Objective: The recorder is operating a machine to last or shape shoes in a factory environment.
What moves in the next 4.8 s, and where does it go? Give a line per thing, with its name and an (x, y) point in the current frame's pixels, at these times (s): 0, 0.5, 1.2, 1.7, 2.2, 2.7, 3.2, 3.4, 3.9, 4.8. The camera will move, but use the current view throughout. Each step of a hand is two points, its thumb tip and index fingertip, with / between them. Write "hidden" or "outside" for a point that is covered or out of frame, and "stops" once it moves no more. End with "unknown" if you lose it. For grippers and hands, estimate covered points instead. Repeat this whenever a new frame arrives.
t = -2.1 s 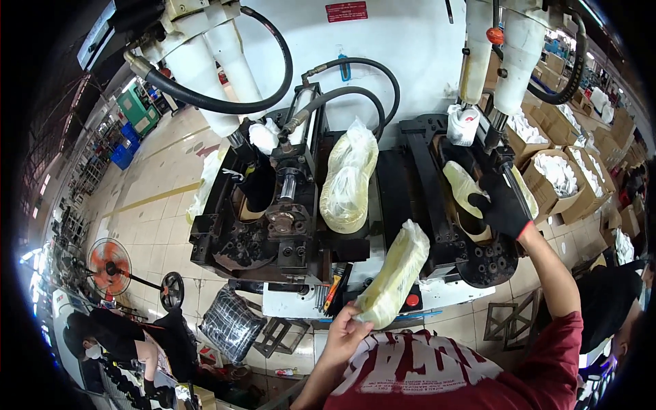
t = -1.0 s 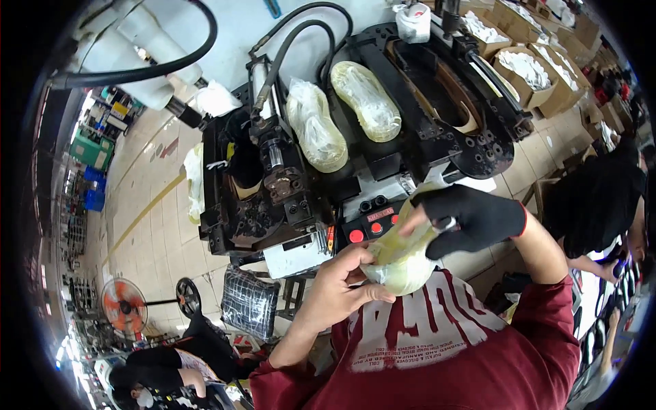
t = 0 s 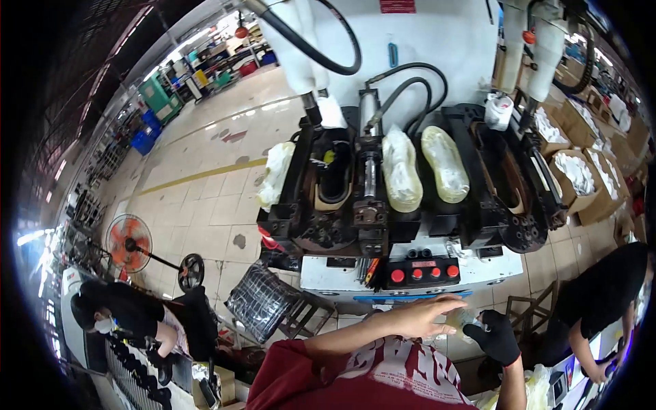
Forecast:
yellow plastic-wrapped sole mold: (463, 320) (430, 348) outside outside outside outside outside outside outside hidden
yellow plastic-wrapped sole mold: hidden hidden hidden hidden hidden (328, 249) outside outside outside outside
black ankle boot: (332, 171) (332, 171) (332, 171) (332, 171) (338, 178) (359, 286) outside outside outside outside
left hand: (451, 334)/(466, 306) (396, 327)/(409, 317) (373, 347)/(385, 345) (303, 232)/(313, 229) (283, 263)/(291, 257) (334, 291)/(362, 283) outside outside outside outside
right hand: (467, 330)/(477, 327) (424, 339)/(429, 351) outside (360, 279)/(367, 268) (340, 162)/(349, 168) (348, 303)/(367, 302) outside outside outside outside

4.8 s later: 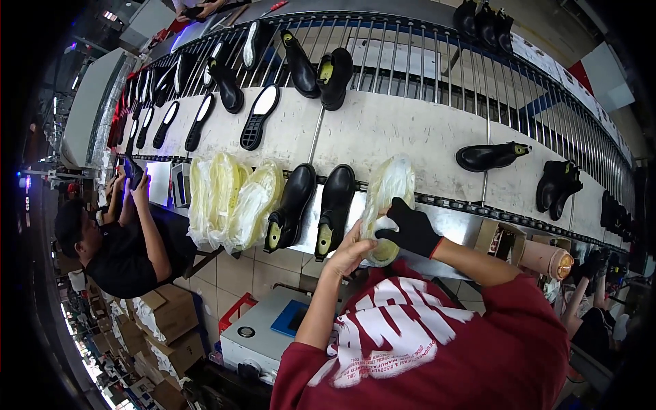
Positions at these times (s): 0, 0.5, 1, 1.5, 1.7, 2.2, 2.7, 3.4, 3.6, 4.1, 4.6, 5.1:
yellow plastic-wrapped sole mold: (388, 205) (389, 222) (413, 221) (415, 219) (418, 216) (427, 195) (278, 136) (287, 190) (296, 199) (285, 211) stops
black ankle boot: (290, 205) (290, 205) (290, 205) (293, 204) (305, 203) (317, 205) stops
small white heel pad: (385, 225) (418, 235) hidden hidden hidden hidden (315, 147) (316, 216) (316, 237) (318, 287) (320, 394) outside
left hand: (375, 244)/(376, 215) (382, 237)/(381, 221) (372, 236)/(363, 217) (295, 239)/(280, 222) (308, 239)/(292, 224) (314, 251)/(305, 224) (248, 246)/(263, 225) (285, 224)/(271, 220) (288, 227)/(280, 226) outside outside outside
right hand: (382, 234)/(385, 216) (421, 222)/(425, 223) (432, 231)/(433, 221) (419, 224)/(435, 217) (427, 205)/(431, 205) (439, 177)/(454, 161) (300, 110)/(304, 115) (302, 166)/(302, 158) (305, 170)/(313, 154) (296, 250)/(310, 259) (311, 375)/(310, 370) outside

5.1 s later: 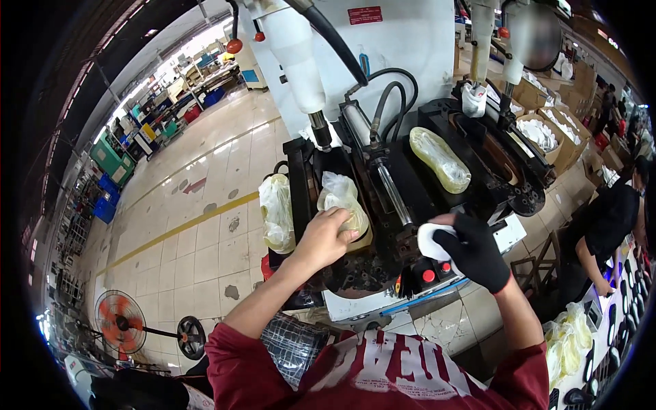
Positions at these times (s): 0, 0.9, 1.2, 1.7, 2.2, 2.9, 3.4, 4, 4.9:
black ankle boot: outside outside outside outside outside (476, 308) (320, 188) (337, 183) (337, 186)
small white heel pad: (434, 241) (435, 287) (434, 300) outside stops
left hand: (356, 233)/(349, 219) (312, 262)/(312, 246) (438, 312)/(439, 282) (483, 402)/(490, 398) (485, 392)/(487, 385) (471, 333)/(463, 311) (325, 180)/(316, 176) (352, 192)/(337, 200) (428, 315)/(440, 314)
right hand: (441, 237)/(437, 227) (336, 197)/(334, 189) (454, 255)/(447, 251) outside outside (578, 311)/(577, 300) (519, 280)/(511, 279) (464, 284)/(461, 283) (438, 267)/(438, 263)

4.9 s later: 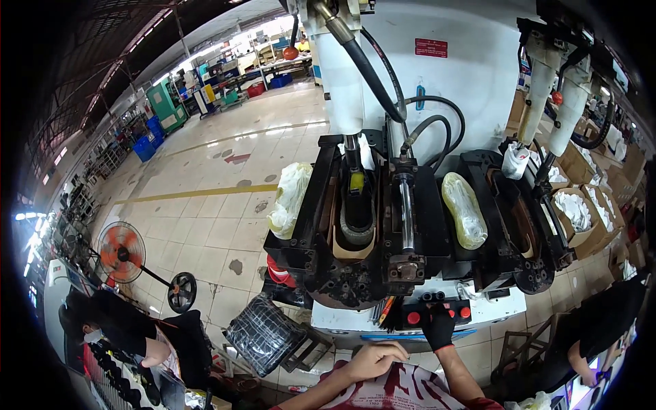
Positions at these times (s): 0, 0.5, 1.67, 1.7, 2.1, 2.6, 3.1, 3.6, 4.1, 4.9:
yellow plastic-wrapped sole mold: hidden hidden hidden hidden outside outside outside hidden outside (552, 394)
left hand: (392, 353)/(403, 356) (407, 374)/(410, 377) outside outside outside (410, 358)/(409, 357) (466, 379)/(464, 379) unknown
right hand: (425, 312)/(427, 309) (441, 361)/(441, 360) outside outside (535, 403)/(538, 408) outside outside unknown

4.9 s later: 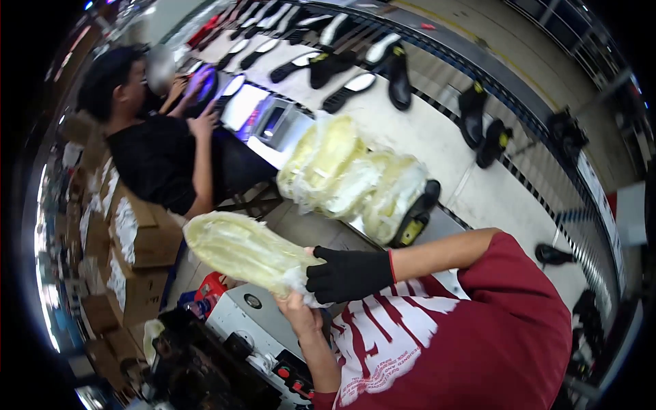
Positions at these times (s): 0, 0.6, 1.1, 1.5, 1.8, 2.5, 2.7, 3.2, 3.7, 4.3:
yellow plastic-wrapped sole mold: (251, 252) (427, 230) (451, 231) (449, 234) (446, 237) (450, 237) (445, 234) (446, 232) (448, 223) (447, 242)
black ankle boot: (493, 142) (493, 142) (493, 142) (493, 142) (497, 140) (503, 224) (482, 245) (462, 241) (464, 237) (472, 244)
left hand: (301, 283)/(279, 264) (406, 277)/(409, 245) (433, 250)/(428, 244) (432, 260)/(424, 247) (432, 272)/(428, 243) (439, 268)/(433, 246) (442, 268)/(434, 251) (446, 281)/(441, 251) (458, 279)/(451, 240) (458, 242)/(453, 247)
right hand: (330, 298)/(320, 294) (441, 266)/(452, 260) (435, 271)/(439, 262) (438, 266)/(439, 257) (482, 156)/(496, 152) (513, 235)/(517, 230) (486, 258)/(494, 255) (453, 264)/(465, 255) (451, 250)/(460, 243) (474, 258)/(477, 248)

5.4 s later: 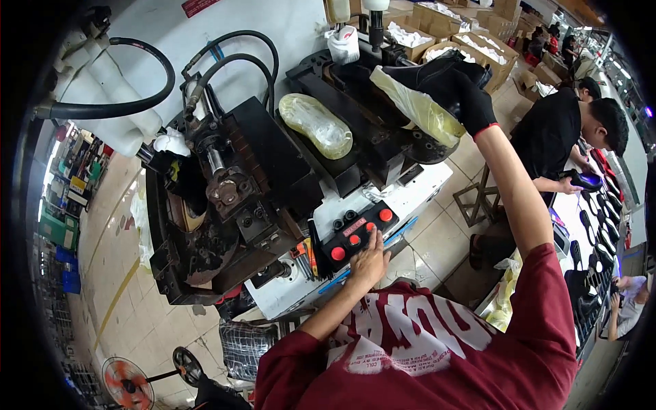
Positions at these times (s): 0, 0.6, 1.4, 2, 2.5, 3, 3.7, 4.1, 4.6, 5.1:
black ankle boot: (189, 184) (189, 184) (189, 184) (189, 184) (189, 184) (189, 184) (189, 184) (189, 184) (208, 196) (213, 246)
yellow plastic-wrapped sole mold: (415, 108) (382, 107) (379, 116) (378, 114) hidden hidden hidden hidden hidden hidden
black ankle boot: (436, 82) (378, 81) (376, 89) (368, 86) (366, 86) (364, 84) (378, 66) hidden hidden hidden
left hand: (389, 259)/(376, 238) (389, 241)/(380, 225) (397, 259)/(397, 250) (402, 295)/(406, 284) (321, 316)/(328, 305) (314, 307)/(320, 293) (254, 292)/(261, 277) (221, 248)/(216, 226) (246, 235)/(241, 217) (165, 228)/(194, 211)
right hand: (457, 77)/(451, 83) (380, 75)/(383, 68) (381, 99)/(382, 91) (408, 173)/(408, 155) (398, 86)/(400, 76) (382, 230)/(378, 216) (388, 69)/(394, 63) (270, 130)/(271, 123) (193, 174)/(206, 165) (263, 264)/(261, 229)

